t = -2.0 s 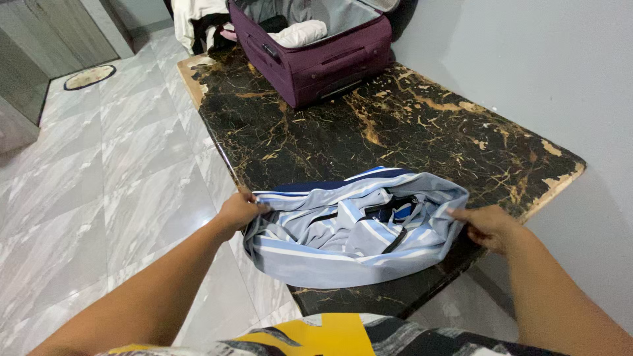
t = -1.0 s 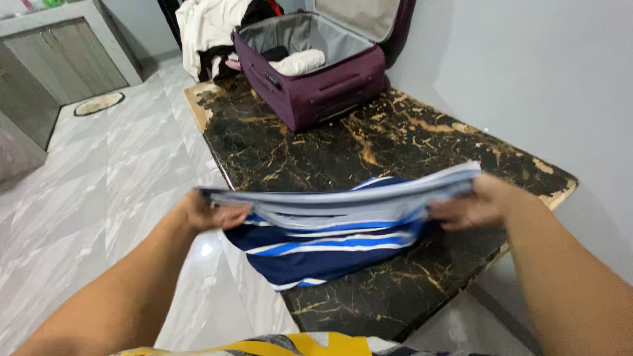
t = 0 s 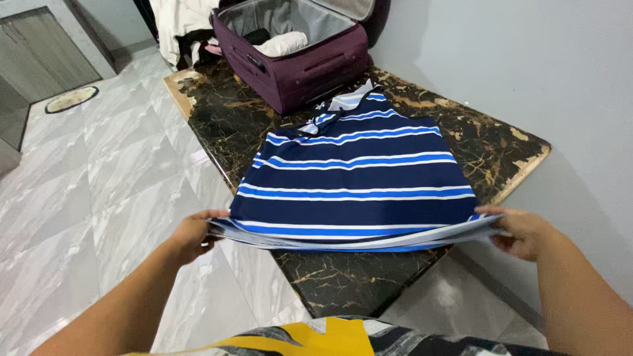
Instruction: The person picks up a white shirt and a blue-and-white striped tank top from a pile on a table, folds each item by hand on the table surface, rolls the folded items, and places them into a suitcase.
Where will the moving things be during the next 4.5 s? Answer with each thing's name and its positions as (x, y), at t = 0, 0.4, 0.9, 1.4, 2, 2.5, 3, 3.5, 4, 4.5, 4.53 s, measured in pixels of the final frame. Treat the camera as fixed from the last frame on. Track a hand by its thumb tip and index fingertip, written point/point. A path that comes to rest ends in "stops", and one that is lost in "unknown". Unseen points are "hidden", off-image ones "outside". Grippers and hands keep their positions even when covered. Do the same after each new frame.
blue-and-white striped tank top: (354, 176) (354, 179) (361, 226) (356, 243) (356, 246) (365, 233) (360, 226) (353, 220) (353, 204) (357, 210) (357, 211)
left hand: (211, 221)/(224, 211) (212, 215)/(223, 213) (208, 281)/(218, 279) (276, 244)/(260, 226) (287, 213)/(282, 217) (303, 200)/(302, 206) (297, 179)/(300, 185) (288, 147)/(285, 144) (276, 114)/(265, 102) (282, 111)/(278, 106) (283, 114)/(278, 108)
right hand: (489, 211)/(479, 209) (495, 196)/(484, 201) (518, 268)/(519, 263) (415, 251)/(425, 218) (418, 226)/(422, 206) (420, 179)/(414, 182) (407, 156)/(403, 163) (381, 150)/(385, 154) (389, 125)/(385, 131) (396, 103)/(392, 110) (397, 105)/(393, 110)

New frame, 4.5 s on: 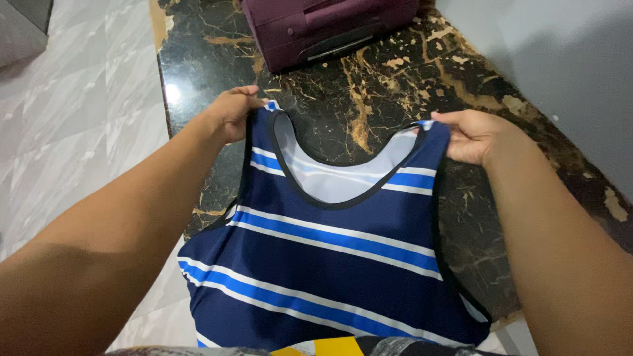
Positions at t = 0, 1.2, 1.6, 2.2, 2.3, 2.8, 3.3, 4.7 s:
blue-and-white striped tank top: (331, 257) (318, 258) (322, 274) (323, 275) (319, 278) (319, 287) (310, 299) (348, 216)
left hand: (260, 93)/(258, 82) (204, 216)/(204, 213) (214, 236)/(204, 224) (166, 225)/(155, 218) (164, 219)/(154, 214) (186, 254)/(183, 252) (144, 224)/(153, 231) (180, 308)/(199, 297)
right hand: (437, 111)/(429, 117) (424, 190)/(434, 188) (425, 303)/(448, 288) (434, 289)/(456, 279) (435, 290)/(459, 285) (465, 330)/(522, 306) (528, 290)/(522, 281) (556, 283)/(553, 262)

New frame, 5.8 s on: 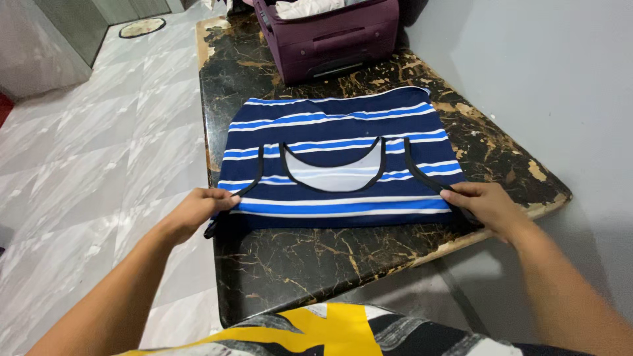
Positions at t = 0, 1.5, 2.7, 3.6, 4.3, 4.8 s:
blue-and-white striped tank top: (336, 163) (337, 191) (348, 164) (324, 142) (313, 159) (313, 176)
left hand: (237, 199)/(237, 209) (197, 246)/(204, 239) (226, 140)/(223, 145) (238, 180)/(236, 186) (245, 204)/(236, 198) (262, 231)/(240, 224)
right hand: (442, 195)/(445, 195) (526, 219)/(518, 210) (456, 115)/(458, 114) (368, 86)/(372, 58) (343, 192)/(354, 150) (364, 251)/(313, 233)

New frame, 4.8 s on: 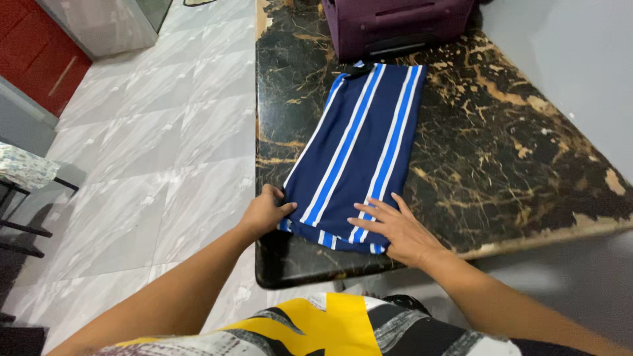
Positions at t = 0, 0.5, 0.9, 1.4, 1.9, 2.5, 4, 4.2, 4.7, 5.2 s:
blue-and-white striped tank top: (354, 158) (359, 167) (365, 158) (365, 160) (367, 148) (366, 151) (364, 145) (363, 145) (369, 141) (368, 149)
left hand: (296, 205)/(276, 196) (325, 260)/(321, 227) (310, 205)/(308, 197) (332, 220)/(328, 206) (315, 204)/(312, 197) (310, 191)/(319, 190) (314, 181)/(310, 169) (315, 166)/(307, 158) (322, 185)/(325, 161) (329, 161)/(321, 147)
right hand: (396, 241)/(346, 215) (378, 249)/(363, 233) (401, 212)/(405, 209) (385, 240)/(386, 222) (407, 209)/(408, 204) (409, 201)/(402, 196) (408, 181)/(417, 175) (409, 174)/(422, 171) (412, 188)/(415, 168) (415, 165)/(422, 158)

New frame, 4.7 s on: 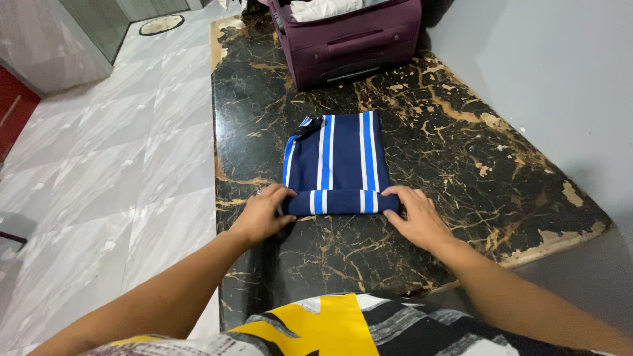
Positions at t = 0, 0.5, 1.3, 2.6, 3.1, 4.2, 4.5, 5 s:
blue-and-white striped tank top: (336, 170) (337, 177) (337, 195) (325, 181) (317, 192) (197, 191) (165, 171) (149, 148)
left hand: (292, 221)/(293, 195) (297, 194)/(287, 179) (292, 184)/(284, 167) (290, 217)/(279, 185) (273, 188)/(257, 201) (198, 173)/(213, 180) (157, 150)/(179, 156) (135, 125)/(157, 133)
right hand: (385, 214)/(386, 193) (385, 190)/(392, 181) (400, 225)/(386, 199) (368, 196)/(367, 176) (354, 170)/(374, 179) (197, 204)/(220, 188) (169, 171)/(198, 165) (151, 137)/(153, 154)

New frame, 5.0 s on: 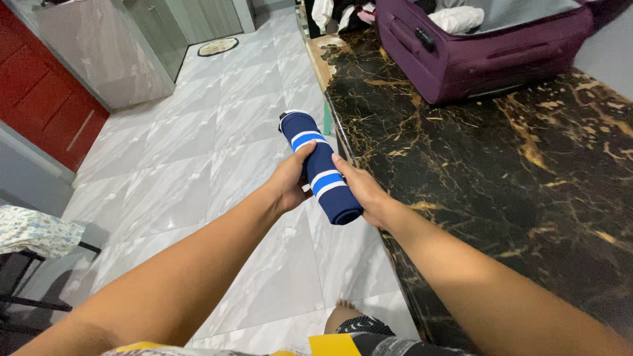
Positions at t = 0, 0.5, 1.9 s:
blue-and-white striped tank top: (319, 167) (313, 115) (355, 20)
left hand: (313, 144)/(319, 152) (310, 94)/(317, 108) (300, 10)/(306, 21)
right hand: (335, 156)/(323, 174) (314, 113)/(316, 124) (354, 15)/(361, 28)

